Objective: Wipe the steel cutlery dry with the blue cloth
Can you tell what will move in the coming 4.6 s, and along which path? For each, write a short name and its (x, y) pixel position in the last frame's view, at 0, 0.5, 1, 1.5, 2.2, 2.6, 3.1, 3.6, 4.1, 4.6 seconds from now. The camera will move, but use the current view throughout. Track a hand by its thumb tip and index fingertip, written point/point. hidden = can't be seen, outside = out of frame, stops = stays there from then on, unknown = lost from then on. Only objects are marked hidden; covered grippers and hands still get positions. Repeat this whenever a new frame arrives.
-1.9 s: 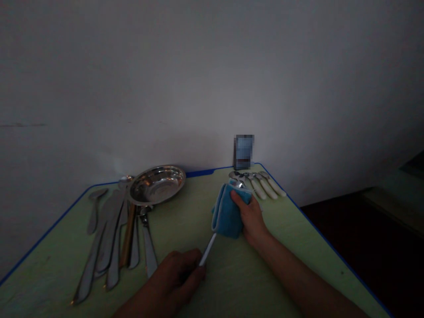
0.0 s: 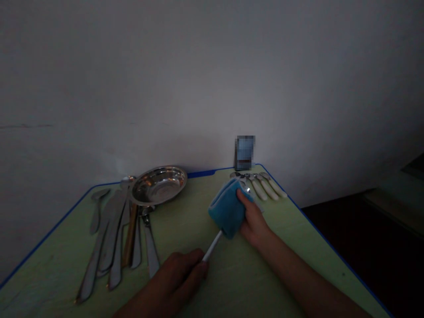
blue cloth: (229, 208) (240, 199) (233, 197) (237, 197) (238, 196) (233, 202) (233, 201) (227, 208) (226, 243) (230, 260)
long steel spoon: (219, 234) (225, 230) (222, 227) (227, 228) (225, 228) (226, 229) (223, 225) (217, 231) (202, 204) (197, 237)
left hand: (206, 269)/(202, 283) (206, 269)/(202, 282) (207, 267)/(203, 282) (205, 272)/(200, 284) (203, 275)/(208, 282) (210, 269)/(202, 293) (206, 263)/(198, 286) (206, 260)/(200, 283) (175, 233)/(182, 247) (186, 238)/(196, 228)
right hand: (238, 190)/(232, 190) (246, 189)/(246, 184) (243, 186)/(238, 184) (245, 186)/(243, 185) (247, 185)/(245, 183) (243, 189)/(239, 188) (243, 188)/(238, 190) (238, 193)/(231, 195) (219, 222)/(226, 231) (217, 248)/(223, 246)

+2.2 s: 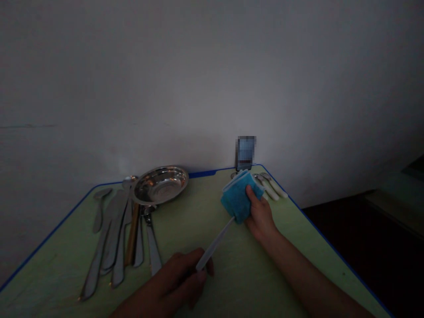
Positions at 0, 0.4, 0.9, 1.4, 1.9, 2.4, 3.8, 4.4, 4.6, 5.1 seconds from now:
blue cloth: (240, 196) (235, 201) (235, 200) (229, 207) (228, 242) (231, 259) (240, 259) (228, 252) (226, 252) (238, 198)
long steel spoon: (227, 227) (228, 228) (224, 225) (218, 230) (204, 203) (199, 236) (204, 230) (208, 219) (209, 219) (234, 233)
left hand: (206, 273)/(211, 280) (212, 267)/(205, 291) (208, 262)/(200, 284) (209, 258)/(202, 281) (178, 231)/(185, 245) (188, 236)/(198, 227) (189, 233)/(195, 223) (193, 239)/(197, 215) (193, 243)/(201, 218) (208, 259)/(215, 244)
right hand: (249, 185)/(246, 183) (244, 188)/(240, 188) (245, 188)/(239, 189) (239, 193)/(232, 194) (221, 220)/(228, 229) (219, 247)/(224, 245) (226, 243)/(240, 249) (218, 234)/(229, 245) (215, 231)/(221, 241) (247, 184)/(241, 182)

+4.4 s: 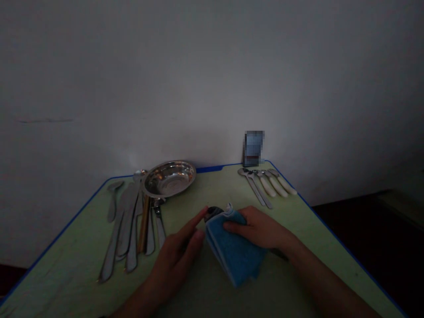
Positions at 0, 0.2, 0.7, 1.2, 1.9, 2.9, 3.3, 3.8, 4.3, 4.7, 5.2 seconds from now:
blue cloth: (235, 246) (234, 246) (246, 194) (233, 207) (252, 190) (248, 194) (240, 200) (255, 188) (240, 157) (223, 141) (224, 146)
long steel spoon: (216, 213) (217, 213) (242, 228) (227, 240) (226, 211) (229, 215) (225, 217) (230, 211) (212, 184) (188, 162) (186, 165)
left hand: (201, 232)/(205, 209) (201, 236)/(209, 212) (216, 251)/(223, 237) (220, 262)/(217, 268) (204, 229)/(207, 238) (208, 235)/(210, 243) (208, 235)/(210, 241) (209, 235)/(210, 239) (194, 203)/(200, 210) (163, 189)/(169, 203) (146, 200)/(145, 217)
right hand: (226, 228)/(237, 239) (223, 225)/(229, 235) (256, 180)/(249, 178) (246, 190)/(240, 187) (261, 181)/(254, 178) (259, 186)/(251, 185) (250, 188)/(244, 189) (263, 177)/(259, 181) (246, 142)/(244, 147) (227, 124)/(224, 133) (234, 130)/(230, 131)

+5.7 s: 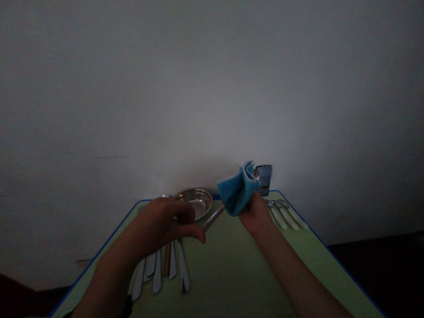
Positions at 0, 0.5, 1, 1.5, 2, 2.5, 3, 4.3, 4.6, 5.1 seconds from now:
blue cloth: (238, 188) (227, 195) (249, 182) (257, 222) (244, 233) (237, 233) (259, 233) (229, 194) (243, 184) (229, 197)
long steel spoon: (219, 211) (231, 187) (222, 199) (218, 210) (218, 220) (218, 215) (219, 211) (215, 202) (220, 196) (215, 203)
left hand: (205, 237)/(187, 229) (216, 225)/(208, 229) (198, 226)/(186, 245) (184, 217)/(179, 234) (206, 219)/(202, 236) (218, 219)/(209, 237) (183, 204)/(174, 223) (206, 212)/(195, 228) (202, 211)/(191, 228) (208, 215)/(201, 231)
right hand: (245, 178)/(241, 175) (238, 182)/(229, 180) (255, 170)/(251, 170) (246, 210)/(246, 210) (234, 226)/(240, 225) (227, 222)/(224, 222) (248, 223)/(247, 220) (237, 184)/(235, 183) (254, 175)/(249, 180) (237, 186)/(234, 189)

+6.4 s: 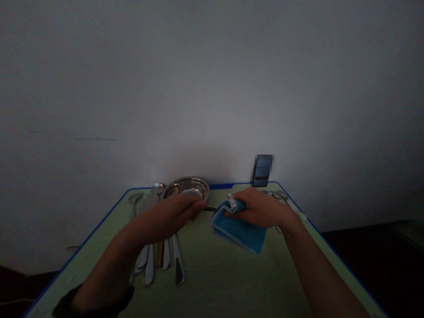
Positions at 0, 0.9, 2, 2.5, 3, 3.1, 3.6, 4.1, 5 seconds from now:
blue cloth: (239, 226) (241, 229) (258, 222) (248, 176) (232, 186) (227, 196) (210, 252) stops
long steel spoon: (213, 209) (214, 215) (220, 205) (224, 191) (214, 189) (213, 177) (218, 176) (248, 187) (269, 212)
left hand: (204, 204)/(195, 219) (207, 219)/(202, 232) (183, 205)/(181, 213) (202, 206)/(197, 219) (196, 200)/(193, 209) (192, 195)/(192, 202) (198, 193)/(188, 209) (221, 223)/(216, 231) (215, 224)/(214, 226)
right hand: (230, 214)/(231, 217) (229, 220)/(234, 219) (246, 213)/(247, 212) (254, 163)/(254, 176) (236, 175)/(227, 176) (225, 185)/(221, 187) (222, 183)/(214, 175) (242, 180)/(243, 188) (269, 210)/(269, 214)

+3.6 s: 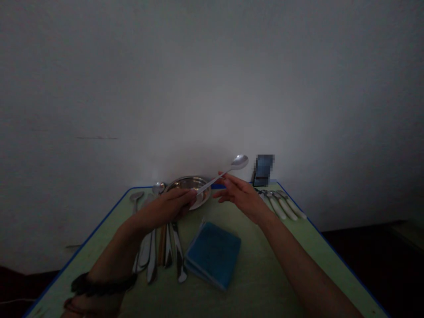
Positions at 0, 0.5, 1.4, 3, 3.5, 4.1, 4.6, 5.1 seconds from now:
long steel spoon: (220, 176) (250, 186) (270, 211) (255, 211) stops
brown wooden chopsticks: (162, 240) (162, 240) (162, 240) (162, 240) (157, 239) stops
short steel spoon: (135, 204) (135, 204) (135, 204) (135, 204) (135, 204) (135, 204) (134, 211) (133, 190)
left hand: (200, 193)/(191, 209) (223, 222)/(218, 230) (217, 224)/(216, 225) (147, 211)/(144, 207) (175, 220)/(163, 209) (155, 221)/(154, 212) (138, 219)/(137, 214) (146, 199)/(147, 202)
right hand: (224, 182)/(216, 174) (244, 180)/(245, 188) (269, 210)/(270, 214) (214, 236)/(212, 229) (217, 228)/(216, 223) (217, 228)/(216, 224) (219, 225)/(213, 224) (216, 224)/(215, 226)

